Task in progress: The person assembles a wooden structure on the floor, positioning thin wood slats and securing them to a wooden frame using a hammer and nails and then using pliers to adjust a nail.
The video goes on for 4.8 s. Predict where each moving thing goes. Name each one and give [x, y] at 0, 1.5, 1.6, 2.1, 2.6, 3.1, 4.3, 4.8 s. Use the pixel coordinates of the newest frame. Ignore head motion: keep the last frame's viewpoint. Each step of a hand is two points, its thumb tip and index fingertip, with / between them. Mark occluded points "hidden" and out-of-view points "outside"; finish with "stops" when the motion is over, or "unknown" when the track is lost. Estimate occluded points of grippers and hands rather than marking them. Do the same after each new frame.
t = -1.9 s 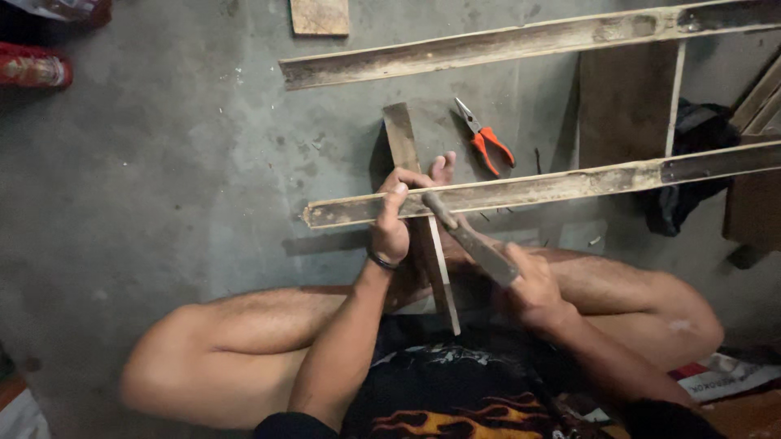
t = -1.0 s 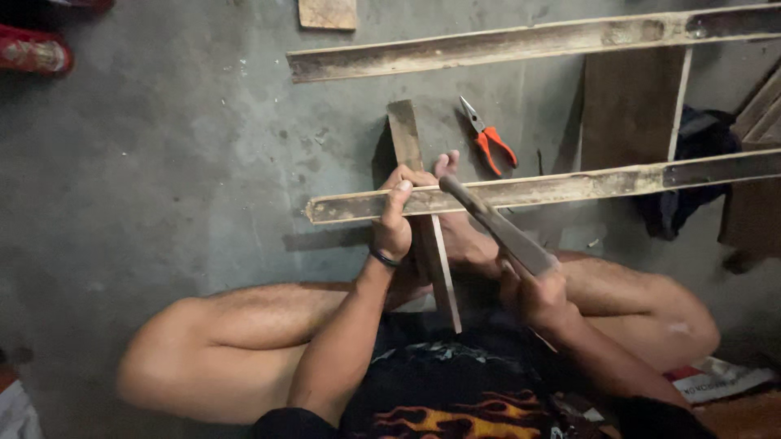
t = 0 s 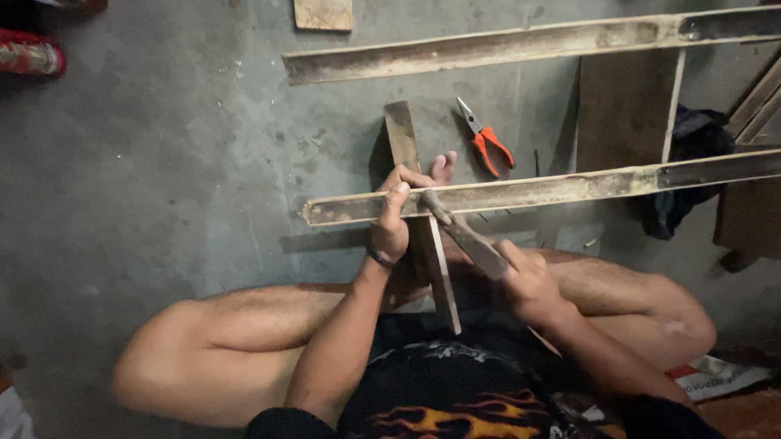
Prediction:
hammer with wooden handle: [471, 241] [472, 256] [464, 245] [608, 203] [609, 174] [598, 174] [634, 234] [603, 241]
left hand: [404, 185]/[426, 189] [404, 185]/[426, 190] [404, 188]/[427, 191] [450, 234]/[417, 180] [442, 236]/[437, 184] [442, 237]/[435, 181] [460, 249]/[419, 196] [440, 246]/[419, 203]
right hand: [492, 279]/[481, 261] [488, 286]/[483, 256] [486, 262]/[482, 244] [552, 223]/[572, 214] [558, 199]/[573, 173] [551, 199]/[567, 172] [580, 235]/[608, 221] [555, 247]/[569, 226]

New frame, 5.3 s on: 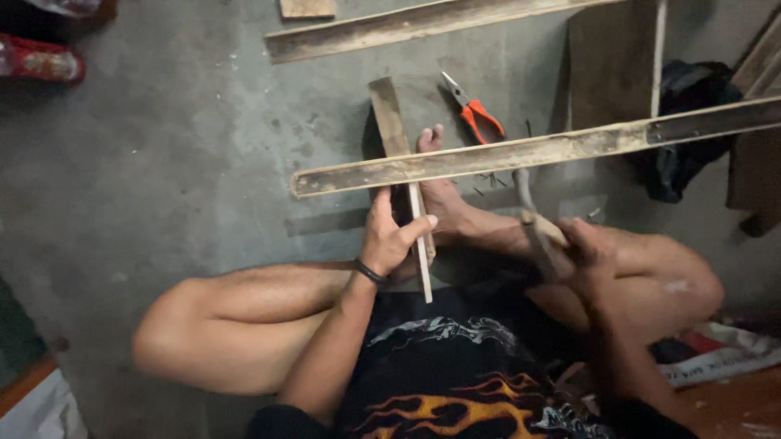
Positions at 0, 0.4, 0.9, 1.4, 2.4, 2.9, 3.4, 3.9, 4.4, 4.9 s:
hammer with wooden handle: [544, 232] [540, 178] [547, 179] stops
long split bamboo slat: [537, 151] [547, 149] [548, 150] [547, 153] [541, 161] [528, 157] [516, 161] [520, 160] [527, 159] [531, 157]
left hand: [430, 218]/[405, 176] [430, 216]/[400, 174] [428, 214]/[387, 178] [427, 216]/[390, 181] [426, 216]/[397, 174] [421, 216]/[386, 176] [423, 218]/[393, 177] [422, 215]/[397, 193] [422, 216]/[415, 177] [424, 214]/[414, 178]
right hand: [551, 232]/[563, 222] [557, 193]/[569, 185] [563, 202]/[580, 172] [398, 235]/[425, 145] [394, 234]/[416, 152] [493, 214]/[487, 205] [424, 173]/[422, 169] [430, 185]/[414, 173] stops

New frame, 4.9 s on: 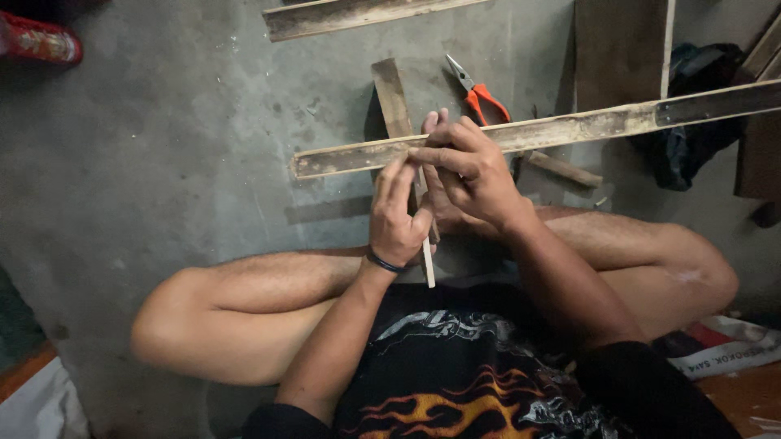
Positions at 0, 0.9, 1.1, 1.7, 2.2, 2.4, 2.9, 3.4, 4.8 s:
hammer with wooden handle: [555, 166] [555, 166] [555, 166] [544, 167] [553, 167] [546, 197] [507, 193] [460, 194] [494, 176]
right hand: [436, 166]/[415, 152] [437, 163]/[415, 149] [433, 163]/[414, 150] [566, 192]/[567, 166] [594, 190]/[589, 174] [582, 241]/[585, 228] [511, 230]/[526, 202] [491, 226]/[479, 198] [500, 226]/[519, 193]

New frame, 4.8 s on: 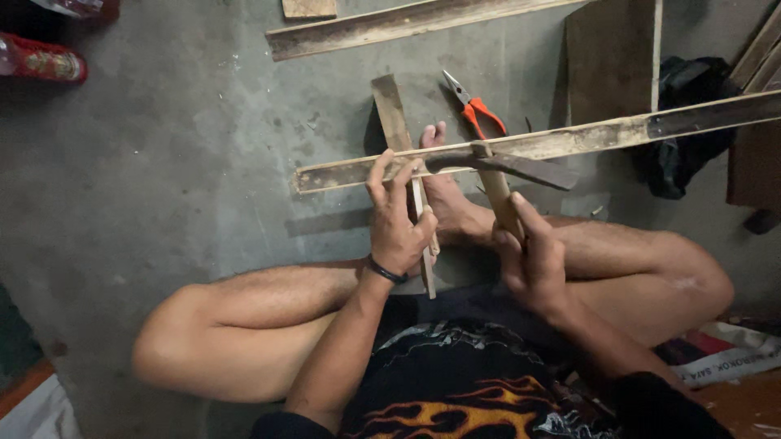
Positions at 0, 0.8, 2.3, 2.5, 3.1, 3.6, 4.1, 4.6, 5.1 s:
hammer with wooden handle: [495, 185] [541, 211] [527, 185] [485, 180] [454, 202] [491, 192] [474, 187] [485, 194] [513, 193]
left hand: [422, 208]/[412, 159] [423, 209]/[413, 165] [425, 208]/[389, 153] stops
right hand: [502, 234]/[521, 202] [533, 251]/[542, 213] [526, 230]/[518, 215] [501, 227]/[486, 200] [500, 248]/[485, 210] [513, 235]/[511, 203] [501, 246]/[493, 208] [506, 248]/[507, 209] [532, 251]/[549, 226]

